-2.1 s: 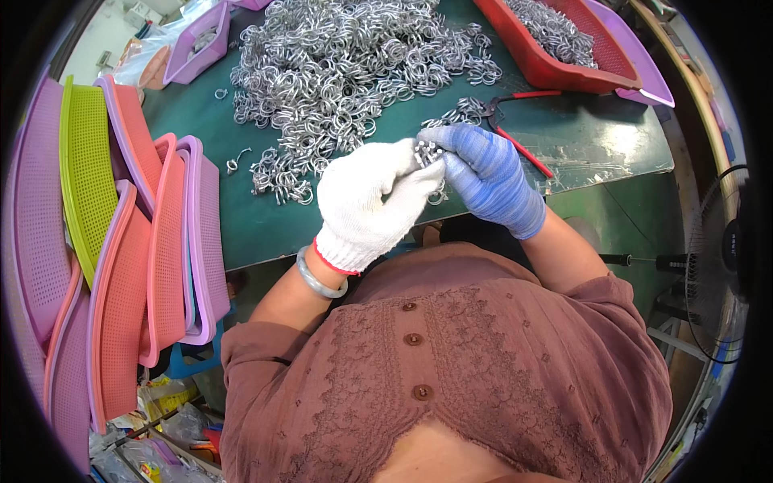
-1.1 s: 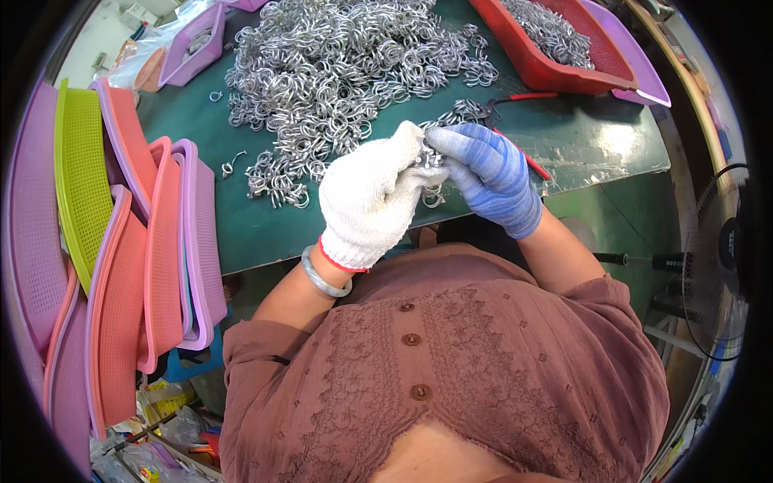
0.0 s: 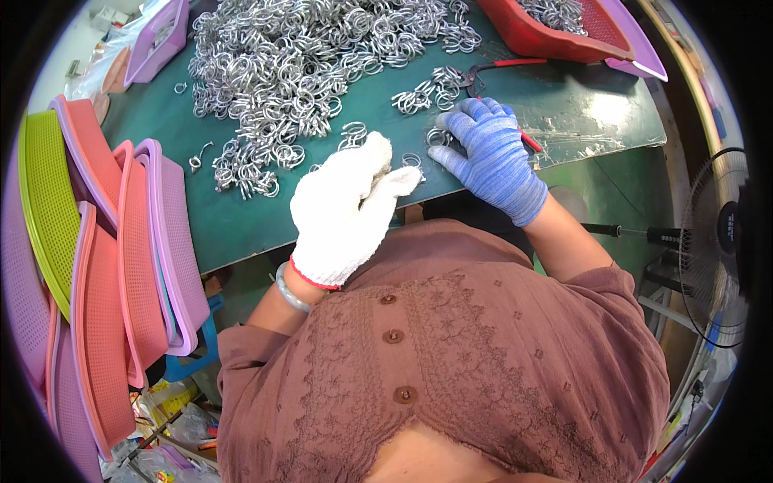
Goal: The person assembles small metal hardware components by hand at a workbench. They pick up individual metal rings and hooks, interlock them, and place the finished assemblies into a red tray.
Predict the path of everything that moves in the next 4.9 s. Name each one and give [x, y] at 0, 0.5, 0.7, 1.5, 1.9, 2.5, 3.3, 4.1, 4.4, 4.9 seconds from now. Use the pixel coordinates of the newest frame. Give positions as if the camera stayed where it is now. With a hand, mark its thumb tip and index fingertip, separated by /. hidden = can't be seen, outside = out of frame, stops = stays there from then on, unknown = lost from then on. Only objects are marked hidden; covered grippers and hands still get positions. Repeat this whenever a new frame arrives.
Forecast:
left hand: [408, 173]/[386, 164] [414, 180]/[394, 157] [417, 181]/[395, 158] [425, 200]/[394, 151] [422, 206]/[377, 128] [428, 188]/[398, 149] [426, 183]/[415, 189] [375, 164]/[390, 178] [375, 164]/[386, 180] [382, 157]/[388, 171]
right hand: [437, 150]/[445, 127] [432, 145]/[424, 100] [435, 145]/[425, 101] outside [436, 139]/[407, 116] [432, 168]/[412, 140] [429, 166]/[415, 145] [419, 180]/[405, 154] [421, 180]/[407, 158] [428, 175]/[409, 153]

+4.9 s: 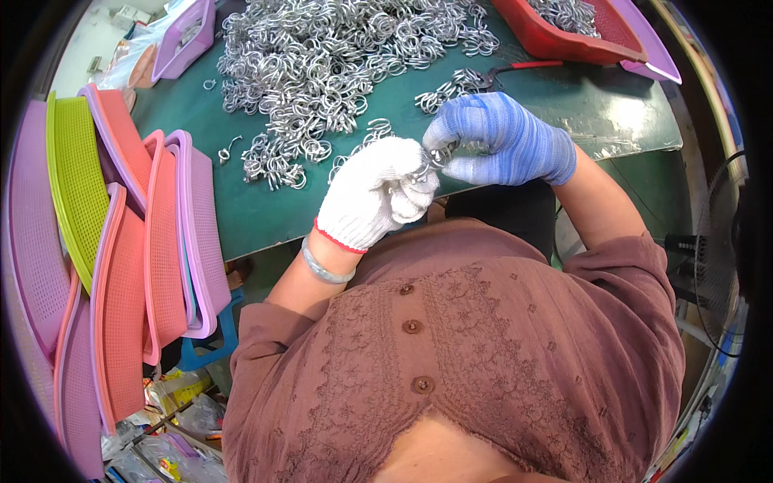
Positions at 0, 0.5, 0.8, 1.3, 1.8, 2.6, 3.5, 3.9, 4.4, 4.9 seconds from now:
metal ring and hook cluster: [431, 161] [426, 160] [433, 161] [433, 125] [430, 125] [430, 129] [437, 130] [446, 126] hidden hidden
left hand: [405, 152]/[410, 165] [414, 139]/[424, 156] [427, 137]/[434, 161] [404, 120]/[426, 122] [397, 102]/[432, 124] [405, 103]/[441, 117] [412, 111]/[449, 134] [410, 108]/[442, 133] [407, 115]/[443, 149] [405, 119]/[442, 150]
right hand: [448, 169]/[430, 148] [450, 164]/[435, 144] [457, 160]/[440, 144] [444, 139]/[434, 116] [439, 136]/[437, 121] [440, 142]/[426, 119] [449, 135]/[427, 120] [459, 131]/[429, 115] outside [476, 81]/[465, 66]

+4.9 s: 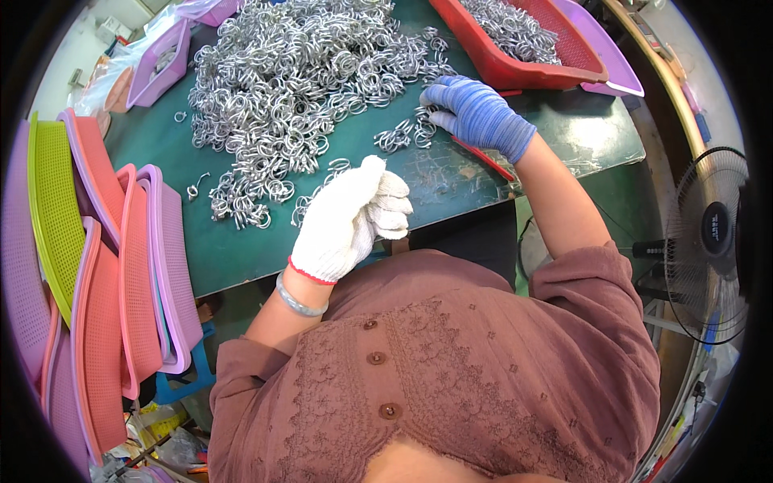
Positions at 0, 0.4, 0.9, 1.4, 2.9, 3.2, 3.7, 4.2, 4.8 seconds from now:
metal ring and hook cluster: [425, 117] [417, 117] [391, 169] [399, 178] [389, 171] [382, 176] [383, 179] [384, 179] [391, 178]
left hand: [364, 160]/[400, 188] [363, 155]/[400, 173] [358, 155]/[400, 177] [369, 153]/[407, 192] [350, 151]/[413, 184] [349, 152]/[400, 189] [357, 156]/[394, 177] [365, 156]/[397, 167] [368, 155]/[398, 173]
right hand: [436, 116]/[425, 101] [425, 112]/[415, 105] [396, 182]/[381, 154] [405, 184]/[383, 156] [405, 181]/[387, 135] [393, 177]/[378, 159] [394, 173]/[373, 168] [394, 170]/[374, 166] [405, 165]/[381, 165]

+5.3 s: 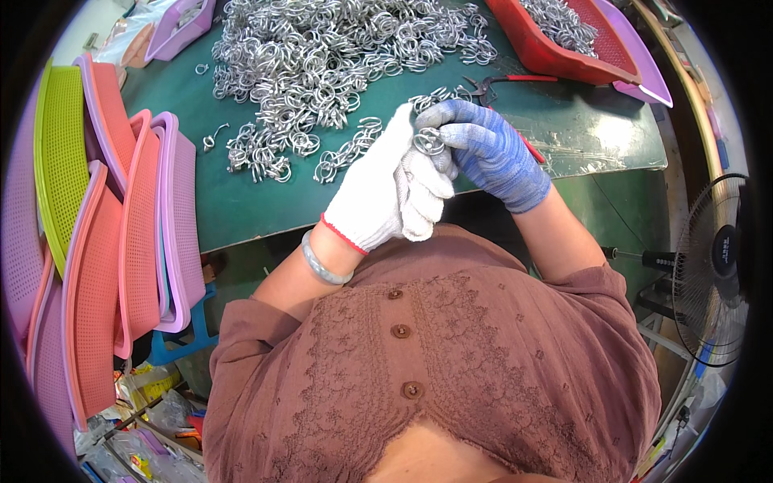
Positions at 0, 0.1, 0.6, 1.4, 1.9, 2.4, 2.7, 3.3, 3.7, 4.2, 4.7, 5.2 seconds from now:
metal ring and hook cluster: [429, 141] [433, 144] [440, 144] [443, 149] [436, 148] [437, 139] [448, 124] [444, 135] stops
left hand: [402, 111]/[440, 147] [410, 113]/[448, 158] [410, 123]/[448, 147] [417, 130]/[451, 151] [415, 122]/[445, 130] [414, 106]/[451, 136] [422, 122]/[436, 125] [452, 164]/[451, 146] [461, 164]/[449, 151] [468, 164]/[435, 154] [456, 159]/[454, 162] [434, 165]/[437, 164]
right hand: [446, 132]/[421, 128] [448, 134]/[423, 129] [455, 140]/[433, 130] [456, 144]/[439, 131] [453, 147]/[437, 128] [450, 139]/[435, 111] [455, 126]/[441, 100] [454, 132]/[438, 101] [452, 130]/[439, 105] [454, 129]/[444, 115] [458, 128]/[446, 115] [455, 133]/[450, 123]

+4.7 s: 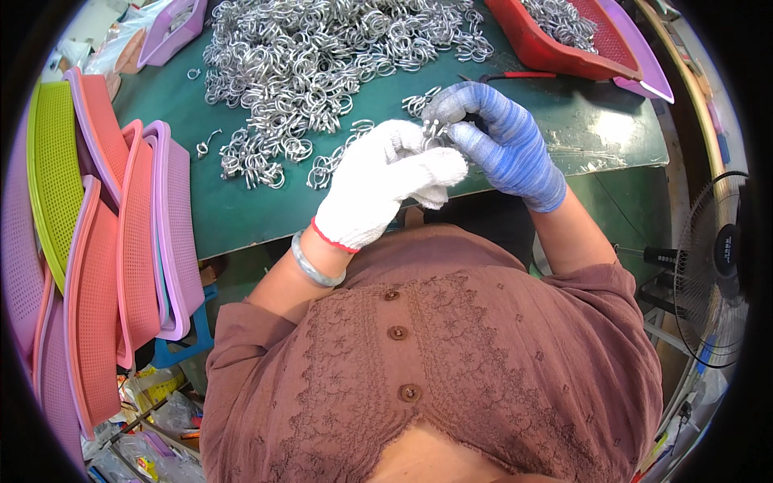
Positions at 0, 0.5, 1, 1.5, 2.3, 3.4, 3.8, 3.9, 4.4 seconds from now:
metal ring and hook cluster: [435, 134] [438, 140] [437, 144] [439, 163] [427, 165] [408, 135] [403, 136] [399, 136] [396, 124]
left hand: [451, 163]/[450, 166] [428, 169]/[432, 168] [433, 174]/[433, 180] [434, 178]/[428, 180] [417, 184]/[414, 188] [426, 163]/[407, 137] [406, 156]/[400, 133] [398, 155]/[397, 132] [401, 151]/[384, 107]
right hand: [453, 130]/[440, 117] [450, 136]/[445, 125] [448, 148]/[424, 117] [456, 179]/[452, 162] [444, 180]/[440, 162] [414, 127]/[421, 141] [412, 126]/[413, 143] [410, 126]/[411, 143] [411, 121]/[413, 132]

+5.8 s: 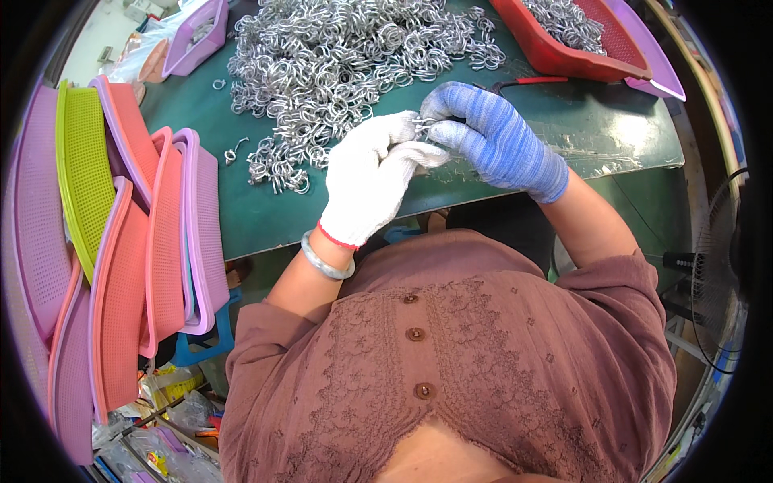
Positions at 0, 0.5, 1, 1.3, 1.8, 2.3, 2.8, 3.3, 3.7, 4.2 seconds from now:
left hand: [418, 147]/[421, 125] [424, 144]/[422, 109] [433, 137]/[439, 131] [416, 139]/[404, 105] [410, 153]/[413, 125] [423, 153]/[403, 113] [430, 152]/[430, 119] [427, 159]/[417, 98] [418, 150]/[442, 117] [419, 126]/[438, 123]
right hand: [435, 133]/[429, 119] [438, 132]/[427, 119] [438, 115]/[434, 104] [439, 122]/[435, 106] [433, 139]/[421, 135] [429, 140]/[422, 122] [434, 138]/[424, 116] [433, 143]/[422, 125] [427, 140]/[416, 122] [438, 144]/[425, 117]

